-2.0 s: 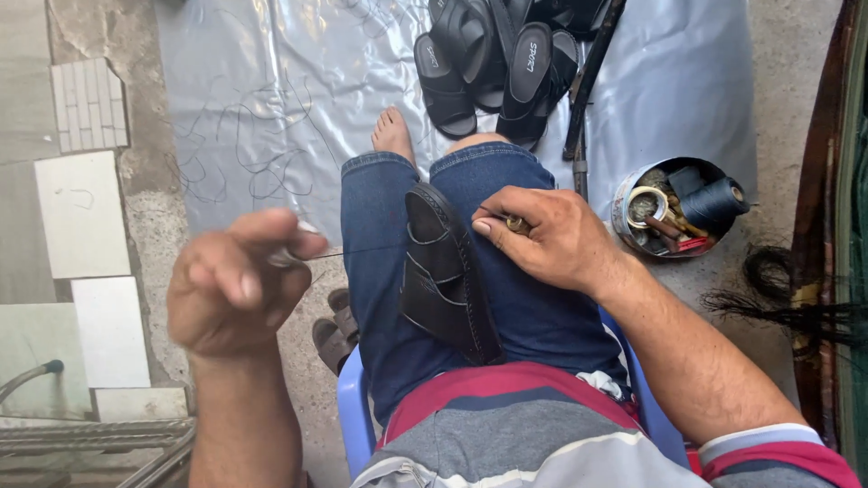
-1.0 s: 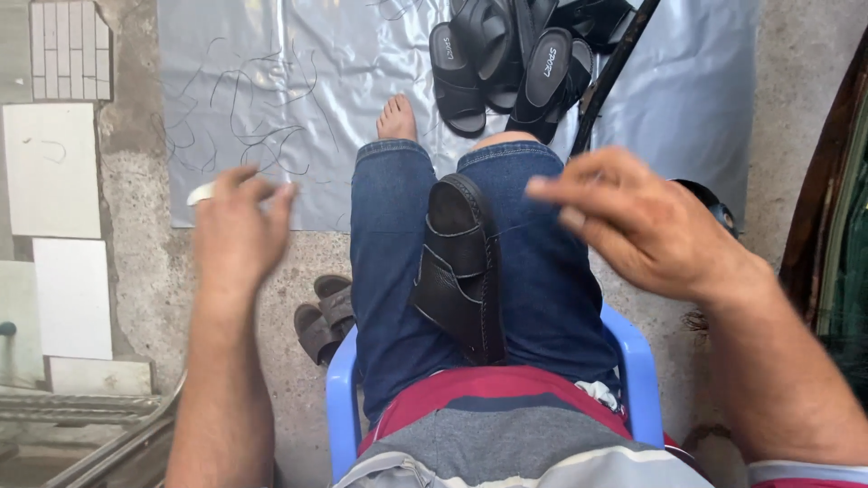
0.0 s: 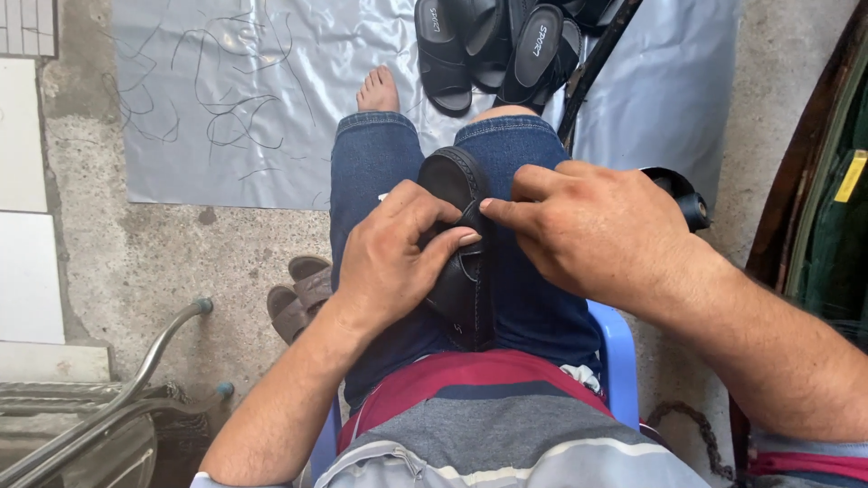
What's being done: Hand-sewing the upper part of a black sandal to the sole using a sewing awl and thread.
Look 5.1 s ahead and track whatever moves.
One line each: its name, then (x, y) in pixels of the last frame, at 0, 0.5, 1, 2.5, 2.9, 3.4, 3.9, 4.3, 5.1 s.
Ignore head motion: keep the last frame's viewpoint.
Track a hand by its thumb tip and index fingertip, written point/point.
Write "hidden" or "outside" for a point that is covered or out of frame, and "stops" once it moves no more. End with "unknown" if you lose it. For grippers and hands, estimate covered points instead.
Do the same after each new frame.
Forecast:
brass-handled sewing awl: hidden hidden (478, 203) hidden (478, 203) (471, 199) (473, 200) (504, 205) (571, 216)
thin black sewing thread: hidden hidden (425, 223) hidden hidden hidden hidden hidden (508, 209)
left hand: (473, 232)/(456, 224) (481, 229)/(463, 233) (404, 235)/(410, 223) (437, 224)/(488, 191) (449, 211)/(444, 177) (441, 212)/(449, 195) (438, 197)/(449, 164) (430, 202)/(483, 186) (490, 209)/(493, 202)
right hand: (515, 228)/(489, 205) (494, 221)/(502, 220) (496, 227)/(500, 212) (506, 239)/(492, 206) (498, 234)/(491, 208) (490, 229)/(487, 207) (494, 225)/(489, 208) (502, 235)/(490, 211) (524, 234)/(531, 148)

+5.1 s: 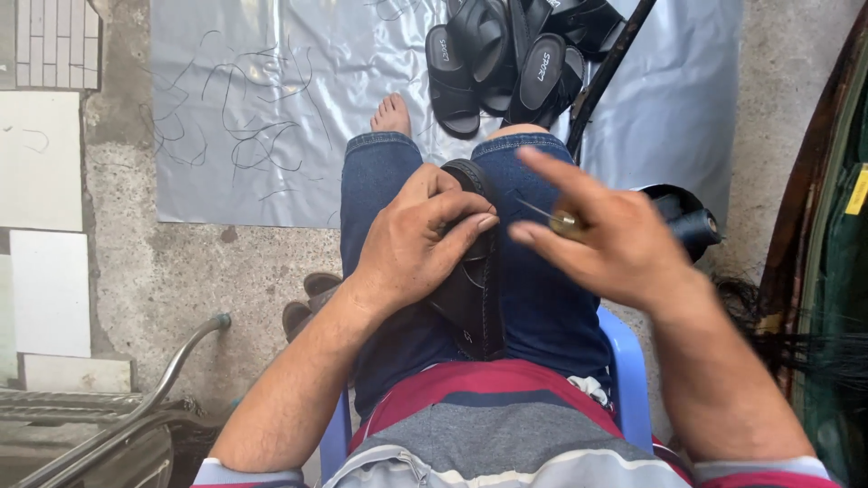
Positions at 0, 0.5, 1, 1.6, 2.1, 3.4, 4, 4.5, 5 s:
black leather slide sandal: (475, 268) (484, 272) (465, 262) (458, 255) (455, 254) (450, 268) (457, 268) (462, 271) (456, 238)
brass-handled sewing awl: (564, 222) (505, 232) (697, 141) (523, 205) (540, 208) (477, 216) (478, 214) hidden hidden
thin black sewing thread: (505, 217) (490, 235) (482, 223) (471, 205) (477, 206) hidden hidden hidden hidden
left hand: (487, 217)/(490, 211) (477, 251)/(482, 243) (440, 246)/(449, 223) (315, 140)/(340, 139) (429, 208)/(444, 186) (466, 251)/(449, 195) (467, 246)/(444, 184) (477, 244)/(460, 181) (487, 239)/(460, 179)
right hand: (521, 240)/(525, 161) (514, 233)/(517, 220) (653, 124)/(649, 83) (482, 202)/(475, 198) (489, 205)/(484, 201) (521, 221)/(476, 210) (524, 217)/(476, 207) (522, 221)/(486, 206) (510, 217)/(480, 204)

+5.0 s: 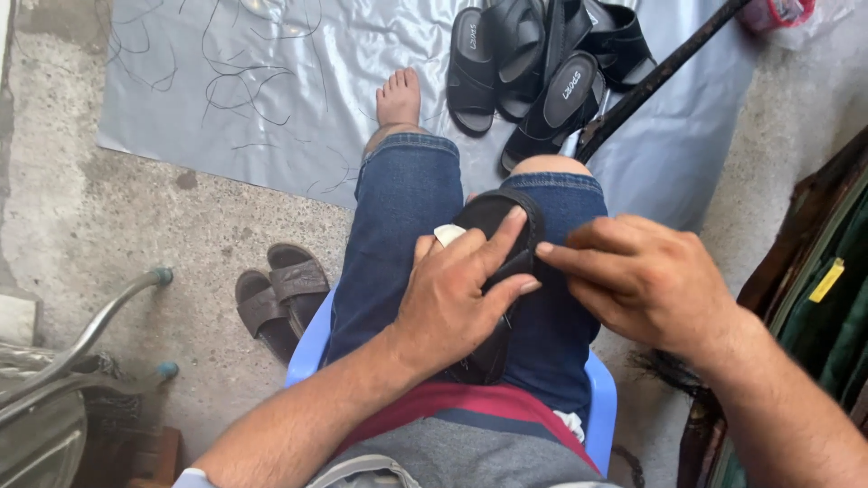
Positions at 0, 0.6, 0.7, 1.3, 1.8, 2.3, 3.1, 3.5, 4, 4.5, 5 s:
black leather slide sandal: (499, 274) (502, 237) (521, 252) (524, 254) (498, 284) (525, 303) (514, 299) (515, 302) (546, 325) (538, 321) (525, 317)
brass-handled sewing awl: hidden hidden hidden hidden (541, 249) (550, 253) hidden hidden (627, 292) (602, 294) (579, 295)
thin black sewing thread: hidden hidden hidden hidden (505, 252) (540, 266) (574, 253) (588, 248) (580, 275) (552, 308) (561, 296)
left hand: (531, 283)/(520, 213) (553, 297)/(534, 230) (557, 314)/(551, 284) (533, 311)/(536, 315) (472, 272)/(477, 250) (516, 285)/(511, 283) (516, 255)/(553, 248) (512, 252)/(574, 239) (561, 286)/(573, 279) (530, 299)/(543, 300) (495, 286)/(501, 254)
right hand: (568, 270)/(542, 249) (570, 273)/(562, 262) (591, 282)/(587, 272) (590, 285)/(582, 269) (571, 278)/(558, 250) (572, 278)/(558, 250) (571, 287)/(560, 249) (653, 301)/(624, 239) (579, 291)/(575, 268) (580, 304)/(575, 299) (581, 292)/(584, 258)

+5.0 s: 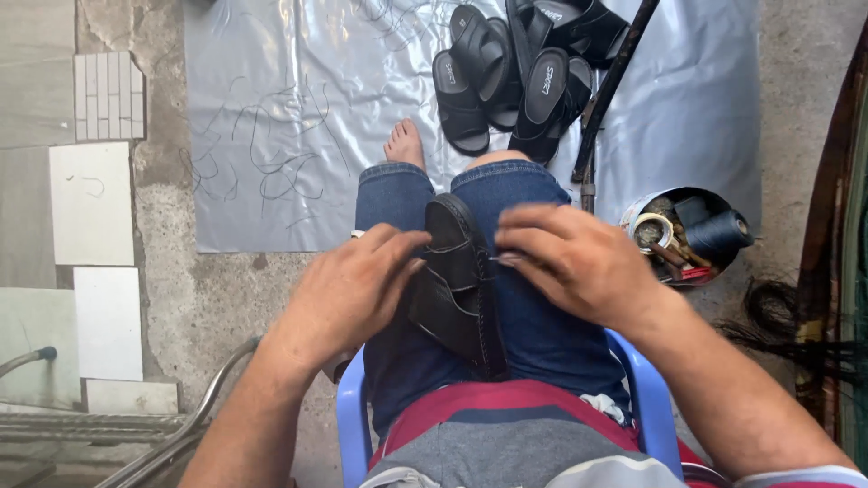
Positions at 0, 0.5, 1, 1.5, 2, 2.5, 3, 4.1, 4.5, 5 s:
black leather slide sandal: (456, 286) (456, 286) (445, 269) (439, 274) (442, 284) (450, 284) (455, 286) (449, 276) (453, 276) (455, 291)
brass-handled sewing awl: (510, 256) (522, 229) (525, 231) (476, 238) (468, 236) hidden hidden (466, 230) (477, 231) (492, 232)
thin black sewing thread: (490, 260) (473, 231) (472, 227) hidden hidden hidden hidden (451, 237) (459, 239) (469, 240)
left hand: (421, 264)/(427, 239) (382, 255)/(403, 247) (418, 222)/(437, 210) (387, 236)/(392, 218) (446, 266)/(439, 247) (463, 258)/(454, 257) (465, 256)/(457, 259) (435, 230)/(441, 211) (435, 243)/(483, 213) (487, 251)/(493, 214)
right hand: (512, 253)/(502, 223) (485, 222)/(481, 220) (482, 227)/(477, 224) (522, 244)/(476, 232) (519, 242)/(471, 231) (504, 248)/(482, 231) (478, 243)/(481, 238) (486, 253)/(476, 227) (505, 264)/(482, 228) (566, 263)/(520, 212)

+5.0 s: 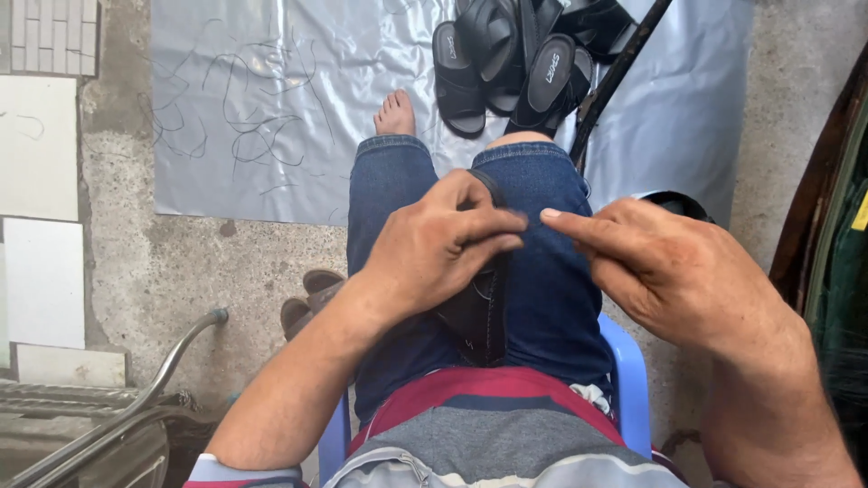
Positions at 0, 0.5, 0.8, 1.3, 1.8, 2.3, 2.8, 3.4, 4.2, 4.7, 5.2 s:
black leather slide sandal: (475, 285) (490, 283) (488, 286) (469, 266) (469, 266) (463, 264) (461, 268) (473, 278) (477, 278) (465, 223) (464, 209)
brass-handled sewing awl: (518, 227) (535, 229) (549, 239) (540, 229) (550, 216) (557, 222) (619, 249) (502, 220) (500, 219) stops
thin black sewing thread: (494, 233) (506, 236) (510, 247) (511, 243) (494, 212) (494, 219) hidden hidden hidden hidden hidden
left hand: (514, 246)/(523, 208) (499, 248)/(505, 241) (494, 256)/(499, 251) (438, 243)/(444, 223) (346, 184)/(371, 194) (444, 210)/(460, 199) (274, 210)/(284, 239) (491, 260)/(467, 201) (498, 252)/(478, 193) (502, 246)/(471, 190) (501, 240)/(469, 187)
right hand: (591, 264)/(551, 208) (520, 227)/(539, 233) (529, 245)/(539, 239) (531, 228)/(526, 212) (503, 211)/(495, 204) (503, 215)/(504, 207) (590, 259)/(585, 243) (551, 229)/(506, 213) (535, 230)/(504, 212) (530, 223)/(504, 211) (525, 218)/(499, 208)

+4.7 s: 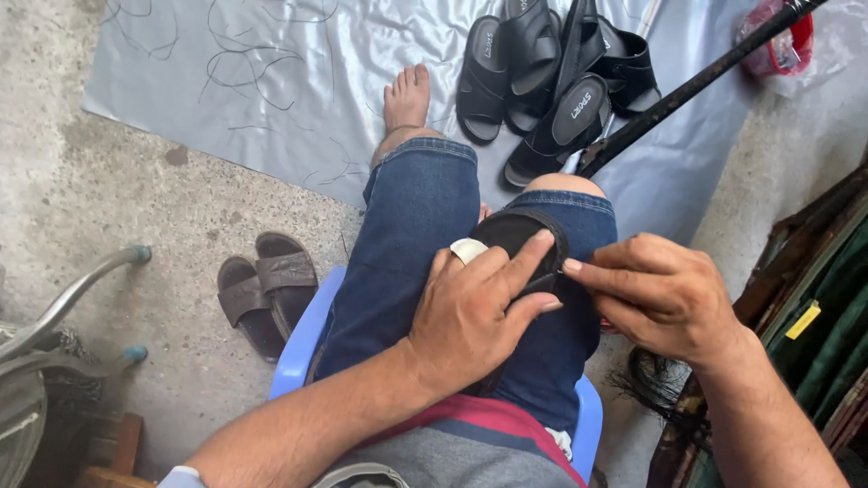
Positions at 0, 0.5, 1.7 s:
black leather slide sandal: (513, 260) (516, 245) (524, 302)
left hand: (555, 301)/(544, 235) (555, 293)/(543, 232) (475, 291)/(476, 289)

